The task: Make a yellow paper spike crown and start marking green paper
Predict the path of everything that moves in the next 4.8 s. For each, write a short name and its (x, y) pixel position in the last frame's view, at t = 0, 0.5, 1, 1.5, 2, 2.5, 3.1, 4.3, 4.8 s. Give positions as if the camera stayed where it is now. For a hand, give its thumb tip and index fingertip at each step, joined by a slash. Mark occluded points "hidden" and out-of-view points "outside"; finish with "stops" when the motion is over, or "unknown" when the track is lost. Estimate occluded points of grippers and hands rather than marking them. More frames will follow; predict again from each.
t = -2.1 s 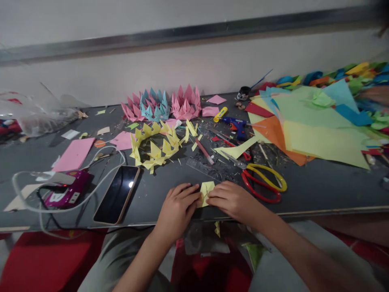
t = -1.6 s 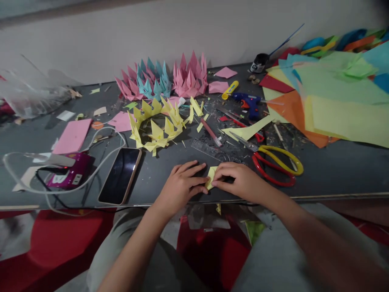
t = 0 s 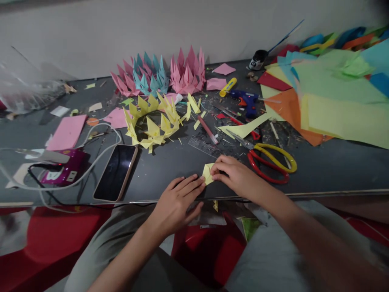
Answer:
left hand: (203, 202)/(207, 186) (194, 199)/(198, 195) (204, 176)/(212, 163) (202, 169)/(203, 157) (204, 172)/(207, 171) (200, 175)/(203, 174) (199, 177)/(202, 177) (205, 192)/(205, 178) (219, 201)/(212, 179)
right hand: (214, 174)/(214, 178) (218, 173)/(215, 176) (218, 175)/(216, 175) (215, 173)/(213, 161) (216, 169)/(208, 164) (213, 171)/(202, 166) (214, 173)/(207, 173) (215, 178)/(209, 176) (216, 176)/(210, 172)

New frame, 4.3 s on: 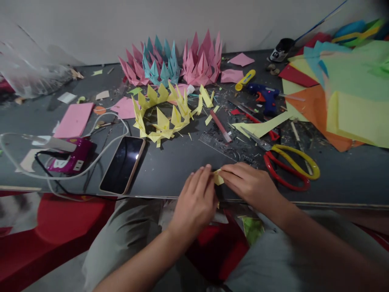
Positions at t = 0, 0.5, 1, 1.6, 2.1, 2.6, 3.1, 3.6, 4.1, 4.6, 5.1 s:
small folded yellow paper spike: (218, 178) (222, 174) (222, 175) (222, 173) (221, 169) stops
left hand: (215, 192)/(215, 177) (229, 203)/(222, 179) (224, 198)/(223, 181) (217, 186)/(219, 182) (213, 179)/(218, 177) (218, 184)/(217, 178) (217, 181)/(218, 178) (215, 182)/(219, 180) (217, 191)/(217, 190) (216, 194)/(220, 186) (218, 194)/(222, 181)
right hand: (226, 178)/(219, 175) (227, 176)/(220, 171) (229, 170)/(223, 167) (228, 187)/(221, 184) (231, 178)/(223, 178) (232, 174)/(225, 181) (225, 175)/(226, 180) (221, 173)/(226, 177) stops

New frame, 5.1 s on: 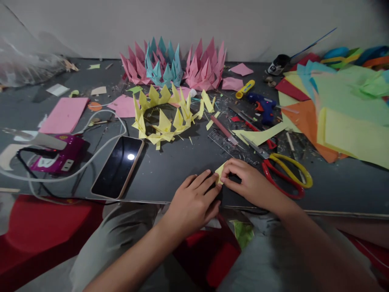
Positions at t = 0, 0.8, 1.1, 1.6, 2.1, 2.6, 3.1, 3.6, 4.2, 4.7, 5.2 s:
small folded yellow paper spike: (219, 174) (220, 174) (221, 174) (222, 173) (222, 175) (229, 169) (234, 167) (232, 171) (240, 182) (216, 173) (211, 173)
yellow paper spike crown: (162, 114) (162, 114) (162, 114) (162, 114) (162, 114) (162, 114) (162, 114) (162, 114) (162, 114) (159, 117) (175, 117)
left hand: (218, 201)/(222, 187) (224, 217)/(223, 189) (224, 210)/(223, 188) (221, 205)/(222, 189) (215, 190)/(221, 180) (222, 181)/(223, 176) (234, 182)/(224, 172) (236, 186)/(223, 189) (189, 149)/(188, 151) (141, 122)/(129, 115) unknown
right hand: (222, 177)/(226, 182) (223, 176)/(225, 181) (222, 177)/(225, 182) (231, 172)/(231, 177) (226, 182)/(222, 179) (229, 181)/(225, 182) (240, 178)/(242, 176) (233, 179)/(230, 177) (236, 180)/(229, 181) (225, 171)/(209, 167) (221, 164)/(212, 155)

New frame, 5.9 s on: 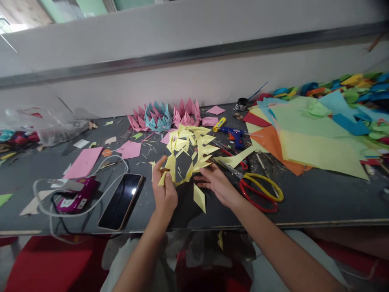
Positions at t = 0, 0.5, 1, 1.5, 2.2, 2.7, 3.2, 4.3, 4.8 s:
yellow paper spike crown: (188, 154) (203, 152) (194, 154) (183, 161) (172, 156) (170, 156) stops
blue hot glue gun: (235, 135) (235, 135) (235, 135) (235, 135) (234, 134) (237, 126) (240, 123) (239, 114) (238, 116)
left hand: (167, 172)/(165, 158) (186, 183)/(178, 164) (169, 169)/(169, 159) (157, 160)/(161, 162) (149, 163)/(148, 165) (149, 163)/(152, 167) (149, 161)/(151, 163) (152, 161)/(154, 164) (155, 161)/(156, 164)
right hand: (199, 169)/(201, 163) (206, 164)/(209, 160) (205, 165)/(205, 157) (203, 167)/(204, 158) (233, 139)/(238, 142) (237, 135)/(242, 130) (239, 134)/(245, 125) (241, 124)/(250, 118) (240, 125)/(250, 120)

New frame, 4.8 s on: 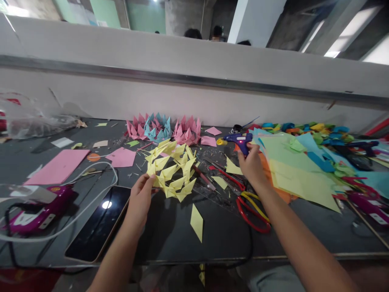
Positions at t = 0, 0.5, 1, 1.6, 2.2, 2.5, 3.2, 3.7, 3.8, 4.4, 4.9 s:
yellow paper spike crown: (171, 170) (170, 170) (169, 170) (173, 171) (178, 169) (175, 170) (182, 173) (184, 169) (182, 168) (163, 166) (161, 170)
blue hot glue gun: (241, 141) (252, 146) (248, 163) (261, 160) (253, 172) (234, 177) (211, 178) (216, 175) (219, 175) (267, 161) (294, 162)
left hand: (157, 175)/(156, 179) (154, 176)/(150, 175) (152, 178)/(149, 178) (156, 181)/(153, 178) (156, 188)/(154, 185) (156, 188)/(153, 186) (162, 192)/(164, 191) (166, 186)/(166, 183) (164, 184)/(164, 182) (148, 178)/(146, 179) (153, 185)/(150, 198)
right hand: (242, 150)/(250, 147) (251, 154)/(257, 153) (251, 167)/(250, 171) (260, 171)/(260, 168) (243, 183)/(252, 178) (227, 188)/(238, 178) (212, 186)/(217, 178) (216, 184)/(221, 176) (218, 183)/(224, 175) (258, 171)/(261, 170) (281, 170)/(284, 170)

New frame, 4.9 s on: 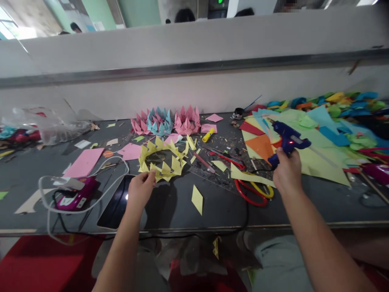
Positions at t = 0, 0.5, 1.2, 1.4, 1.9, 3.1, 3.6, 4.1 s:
small folded yellow paper spike: (197, 200) (197, 200) (196, 192) (195, 189) (194, 188) (191, 193) stops
blue hot glue gun: (289, 138) (291, 137) (273, 140) (268, 137) (236, 145) (228, 151) stops
left hand: (156, 171)/(155, 183) (190, 186)/(188, 192) (197, 204)/(198, 204) (191, 200)/(195, 201) (193, 196)/(196, 198) unknown
right hand: (276, 148)/(281, 148) (276, 146)/(284, 143) (264, 148)/(270, 145) (262, 147)/(262, 147) (235, 156)/(239, 144) (225, 160)/(234, 147) stops

